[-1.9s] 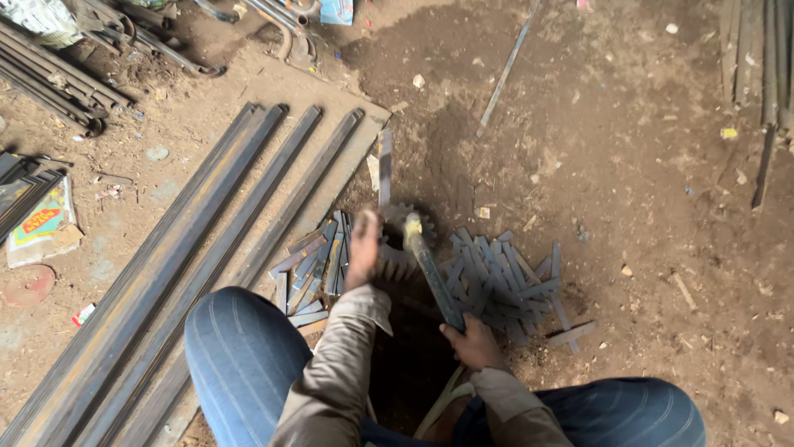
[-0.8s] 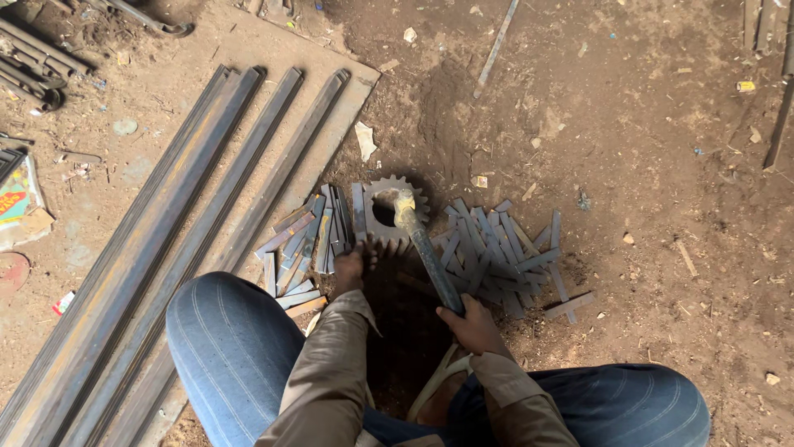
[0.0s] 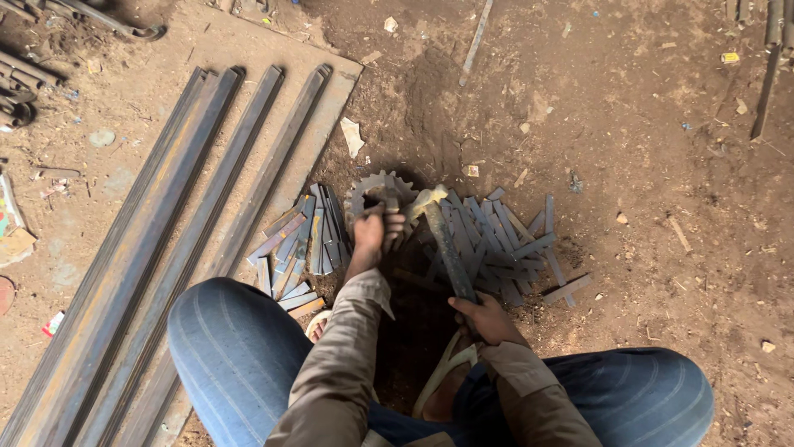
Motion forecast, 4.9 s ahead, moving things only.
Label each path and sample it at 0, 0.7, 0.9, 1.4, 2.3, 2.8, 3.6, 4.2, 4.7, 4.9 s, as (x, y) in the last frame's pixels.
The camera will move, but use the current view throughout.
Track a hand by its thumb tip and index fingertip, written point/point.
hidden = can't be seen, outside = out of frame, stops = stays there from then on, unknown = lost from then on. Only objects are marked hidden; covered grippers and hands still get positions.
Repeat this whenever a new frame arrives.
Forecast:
short flat grey metal strip: (391, 205) (390, 199) (388, 198) (394, 202) (392, 210) (387, 198) (387, 198) (386, 198) (488, 164) hidden
left hand: (379, 201)/(393, 209) (387, 211)/(388, 228) (382, 233)/(380, 237) (388, 238)/(384, 242) (386, 232)/(366, 227) (381, 228)/(354, 218) (380, 204)/(382, 207) (382, 207)/(384, 207) (437, 203)/(444, 207) (344, 240)/(343, 247)
right hand: (450, 298)/(454, 305) (450, 315)/(456, 317) (446, 312)/(455, 310) (435, 297)/(450, 286) (440, 308)/(453, 294) (442, 312)/(458, 298) (442, 309)/(460, 293) (443, 313)/(461, 300) (441, 312)/(462, 302) (440, 309)/(457, 293)

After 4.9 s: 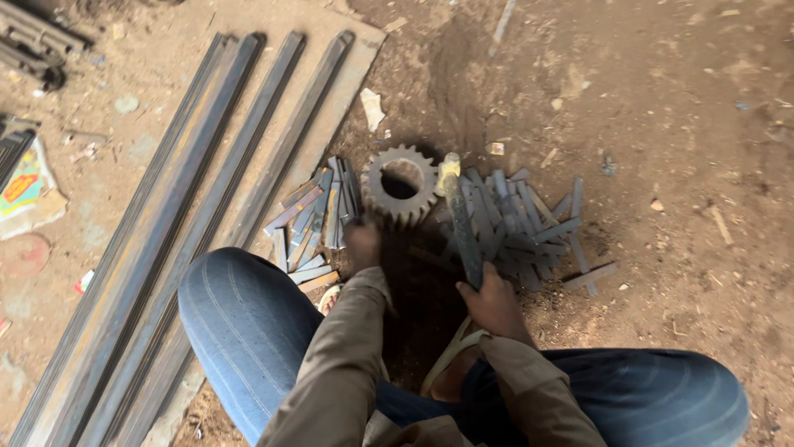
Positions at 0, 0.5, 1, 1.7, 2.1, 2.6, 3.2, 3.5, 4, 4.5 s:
ball-peen hammer: (463, 226) (457, 223) (455, 220) (460, 221) (447, 209) (457, 196) (457, 181) (443, 201) (452, 211) (451, 209)
short flat metal strip with yellow patch: hidden hidden (342, 185) (404, 172) (405, 172) (402, 179) (406, 176) (406, 178) (409, 175) (411, 170)
left hand: (368, 212)/(367, 220) (337, 235)/(324, 234) (338, 214)/(336, 211) (390, 199)/(363, 206) (401, 203)/(386, 209) (402, 206)/(391, 213) (407, 206)/(395, 222) (406, 209)/(394, 216) (393, 182)/(408, 195) (407, 172)/(413, 188)
right hand: (461, 286)/(479, 271) (465, 283)/(481, 261) (461, 282)/(480, 264) (459, 289)/(473, 264) (442, 265)/(458, 243) (456, 262)/(464, 241) (450, 256)/(460, 235) (446, 258)/(452, 249) (449, 263)/(458, 266) (449, 261)/(466, 263)

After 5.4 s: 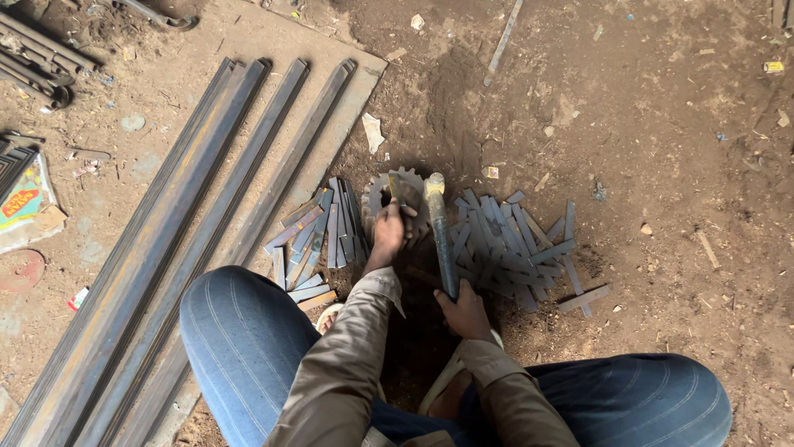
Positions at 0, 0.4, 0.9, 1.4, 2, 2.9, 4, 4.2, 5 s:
ball-peen hammer: (442, 240) (442, 241) (451, 242) (435, 319) (549, 295) (549, 295) (549, 295) (549, 295) hidden
short flat metal strip with yellow patch: (397, 197) (392, 204) (385, 211) stops
left hand: (393, 198)/(412, 215) (391, 230)/(384, 235) (392, 237)/(376, 237) (348, 170)/(349, 176) (338, 168)/(340, 173) (313, 185)/(317, 182) (273, 196)/(275, 185) (273, 195)/(274, 183) (348, 241)/(343, 234)
right hand: (437, 290)/(454, 292) (440, 295)/(460, 282) (447, 292)/(465, 279) (444, 343)/(453, 329) outside outside (735, 117)/(711, 109) (510, 205)/(498, 208) (374, 211)/(377, 206)

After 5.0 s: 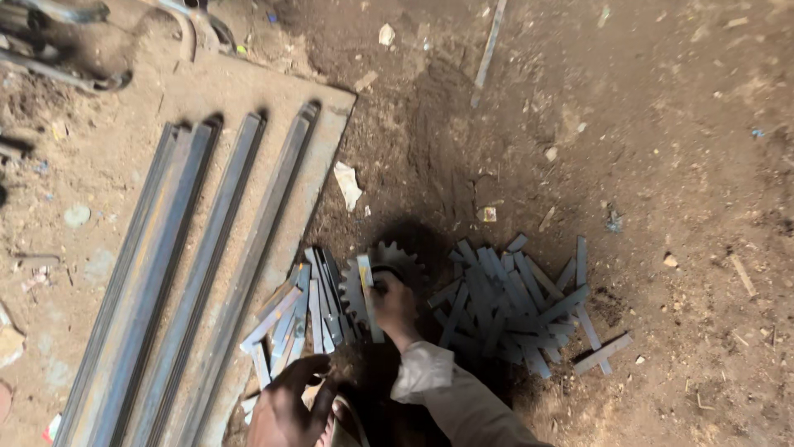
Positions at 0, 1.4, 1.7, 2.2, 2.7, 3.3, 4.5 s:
ball-peen hammer: hidden outside outside (443, 435) (383, 435) (400, 399) outside
short flat metal strip with yellow patch: (370, 297) (396, 279) (407, 277) (420, 274) (421, 275) (415, 269) (413, 263)
left hand: (334, 367)/(328, 353) (384, 313)/(398, 320) (391, 293)/(411, 306) (402, 314)/(390, 321) (405, 314)/(380, 314) (402, 317)/(365, 310) (405, 305)/(402, 312)
right hand: (369, 284)/(372, 275) (493, 425)/(496, 393) (483, 429)/(499, 411) (467, 400)/(471, 402) (436, 377)/(446, 373) (443, 363)/(463, 342) (454, 407)/(465, 416)

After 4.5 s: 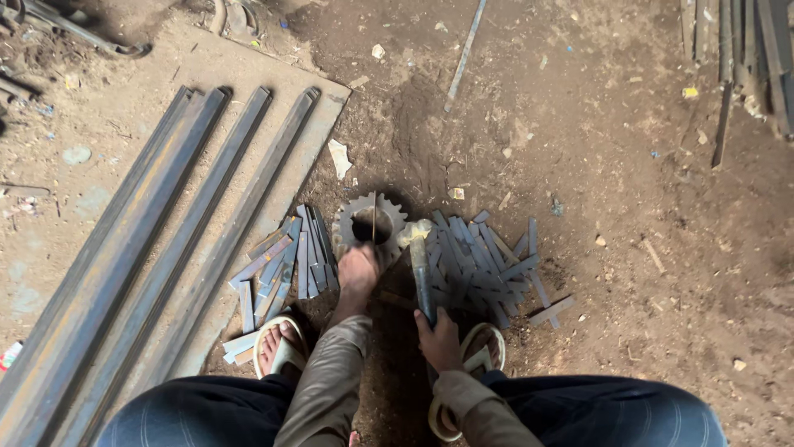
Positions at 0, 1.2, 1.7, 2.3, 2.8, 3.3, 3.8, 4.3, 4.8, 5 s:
ball-peen hammer: (422, 278) (418, 266) (416, 268) (440, 246) (418, 264) (404, 269) (415, 269) stops
short flat metal strip with yellow patch: (375, 223) (376, 231) (381, 228) (382, 219) (376, 222) (370, 222) (377, 225) (367, 218) (367, 224) (354, 233)
left hand: (370, 250)/(367, 258) (376, 253)/(369, 254) (374, 216)/(393, 233) (375, 255)/(372, 264) (373, 259)/(367, 271) (350, 245)/(375, 256) (363, 249)/(367, 251) (357, 236)/(367, 240) (368, 233)/(364, 237) (370, 231)/(356, 234)
right hand: (416, 314)/(423, 324) (411, 318)/(421, 305) (410, 318)/(419, 316) (414, 308)/(415, 299) (410, 316)/(416, 319) (406, 322)/(419, 331) (415, 319)/(425, 327) (415, 321)/(423, 327) stops

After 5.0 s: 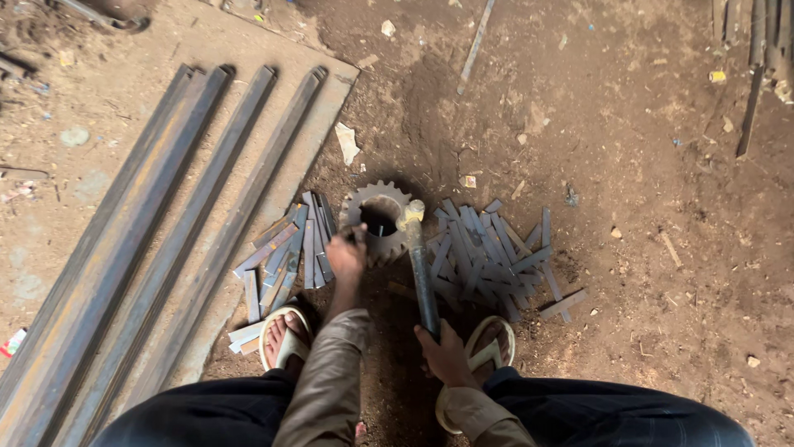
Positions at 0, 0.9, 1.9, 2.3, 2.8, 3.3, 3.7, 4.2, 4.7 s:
ball-peen hammer: (421, 271) (414, 275) (412, 274) (422, 258) (424, 240) (418, 262) stops
short flat metal strip with yellow patch: (354, 228) (354, 223) (369, 215) (371, 220) (373, 222) (365, 217) (362, 219) (358, 209) (378, 217)
left hand: (370, 226)/(355, 229) (342, 243)/(328, 243) (367, 236)/(381, 249) (371, 247)/(375, 264) (374, 249)/(373, 268) (365, 236)/(373, 246) (350, 213)/(372, 226) (349, 234)/(352, 247) (359, 214)/(390, 227)
right hand: (416, 327)/(422, 332) (407, 329)/(415, 336) (411, 326)/(418, 333) (416, 318)/(418, 318) (417, 298)/(420, 288) (421, 313)/(425, 312) (417, 315)/(422, 322) stops

